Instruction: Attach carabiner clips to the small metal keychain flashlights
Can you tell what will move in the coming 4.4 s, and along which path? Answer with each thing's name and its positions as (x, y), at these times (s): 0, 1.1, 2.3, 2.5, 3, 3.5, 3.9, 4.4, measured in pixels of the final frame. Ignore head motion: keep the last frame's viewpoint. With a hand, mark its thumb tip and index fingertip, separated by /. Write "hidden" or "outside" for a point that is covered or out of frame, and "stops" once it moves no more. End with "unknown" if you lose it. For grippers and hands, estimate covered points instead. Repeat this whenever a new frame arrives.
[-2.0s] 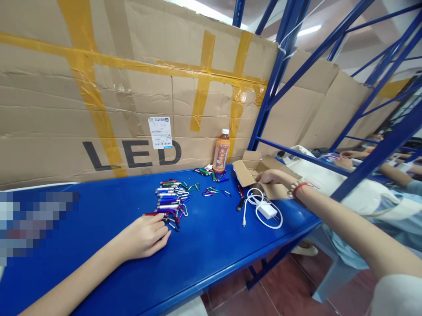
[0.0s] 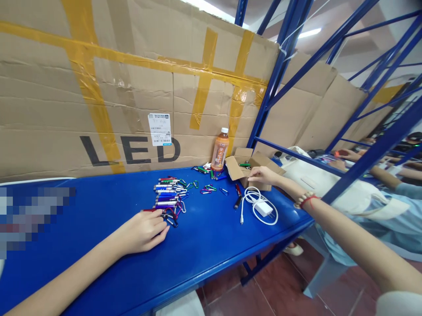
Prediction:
left hand: (168, 226)/(160, 234) (159, 234)/(151, 239) (51, 294)/(66, 295) (45, 298)/(59, 301) (44, 301)/(57, 305) (49, 301)/(64, 301) (68, 300)/outside outside
right hand: (247, 179)/(250, 181) (270, 173)/(268, 170) (285, 191)/(279, 183) (294, 194)/(287, 185) (321, 185)/(322, 171) (331, 193)/(324, 178) (291, 205)/(282, 195) (279, 202)/(272, 191)

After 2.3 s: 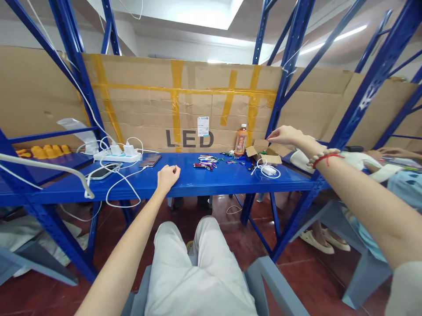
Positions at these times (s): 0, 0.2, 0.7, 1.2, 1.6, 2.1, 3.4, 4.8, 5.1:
small open cardboard box: (264, 154) (264, 154) (264, 154) (264, 154) (264, 154) (264, 154) (266, 135) (188, 154) (188, 161)
left hand: (176, 166)/(176, 174) (176, 166)/(175, 173) (176, 166)/(176, 173) (177, 167)/(177, 174) (179, 172)/(178, 180) (181, 170)/(176, 181) (199, 164)/(193, 172) (178, 155)/(181, 156) (177, 160)/(179, 160)
right hand: (269, 140)/(268, 140) (273, 141)/(273, 140) (279, 130)/(288, 129) (279, 130)/(282, 128) (270, 144)/(269, 144) (278, 160)/(275, 157) (268, 138)/(273, 138) (188, 156)/(186, 154) (182, 164)/(178, 164)

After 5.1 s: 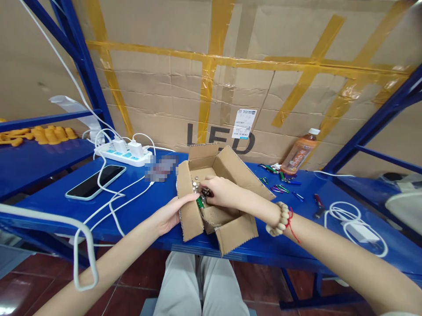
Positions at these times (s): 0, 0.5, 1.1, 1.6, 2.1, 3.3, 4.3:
black carabiner clip: (206, 192) (203, 174) (200, 185) hidden hidden (204, 192) hidden
right hand: (206, 196)/(200, 192) (210, 178)/(203, 180) (212, 190)/(204, 191) (203, 206)/(198, 203) (209, 204)/(203, 203) (263, 157)/(258, 153) (197, 216)/(200, 220)

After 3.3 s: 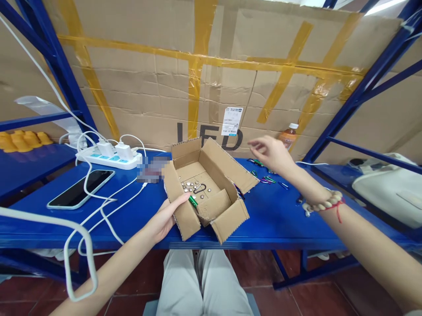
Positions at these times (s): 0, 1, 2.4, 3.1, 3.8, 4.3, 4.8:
small open cardboard box: (206, 184) (206, 190) (205, 189) (205, 188) (198, 188) (202, 188) (200, 179)
left hand: (190, 193)/(190, 185) (190, 193)/(192, 187) (188, 195)/(187, 187) (187, 194)/(186, 187) (181, 190)/(178, 186) (184, 189)/(181, 186) (190, 193)/(178, 184)
right hand: (252, 152)/(247, 148) (194, 212)/(197, 216) (210, 226)/(196, 220) (203, 203)/(189, 184) (188, 206)/(183, 202) (196, 206)/(187, 204) (189, 200)/(204, 190)

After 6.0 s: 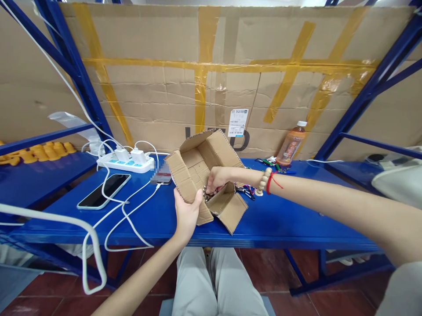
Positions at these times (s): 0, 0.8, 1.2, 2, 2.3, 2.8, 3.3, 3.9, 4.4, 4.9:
small open cardboard box: (207, 176) (212, 178) (211, 177) (215, 180) (217, 181) (221, 182) (215, 179) (206, 177) (209, 176) (212, 177)
black carabiner clip: hidden hidden hidden (209, 177) (217, 187) hidden hidden hidden hidden hidden
left hand: (200, 189)/(187, 184) (203, 192)/(191, 184) (203, 191)/(190, 185) (202, 192)/(192, 186) (205, 194)/(194, 190) (204, 195)/(194, 189) (203, 192)/(192, 188) (197, 188)/(188, 185) (200, 190)/(188, 188) (204, 192)/(190, 191)
right hand: (209, 195)/(209, 193) (205, 207)/(212, 192) (209, 206)/(211, 201) (206, 184)/(211, 195) (225, 186)/(221, 186) (214, 203)/(213, 201) (214, 192)/(210, 194) (212, 188)/(207, 187) (210, 196)/(212, 193) (208, 208)/(211, 196)

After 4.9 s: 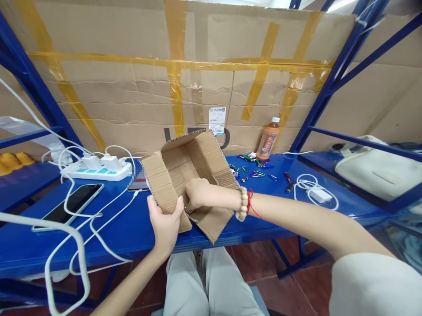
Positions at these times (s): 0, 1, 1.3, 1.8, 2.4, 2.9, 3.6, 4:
left hand: (182, 197)/(167, 197) (177, 195)/(164, 193) (171, 192)/(162, 193) (174, 192)/(163, 193) (182, 198)/(167, 197) (186, 200)/(169, 197) (182, 199)/(166, 196) (178, 197)/(164, 195)
right hand: (188, 212)/(192, 198) (192, 202)/(190, 198) (190, 188)/(187, 184) (250, 183)/(243, 184) (190, 188)/(185, 190) (189, 209)/(197, 195) unknown

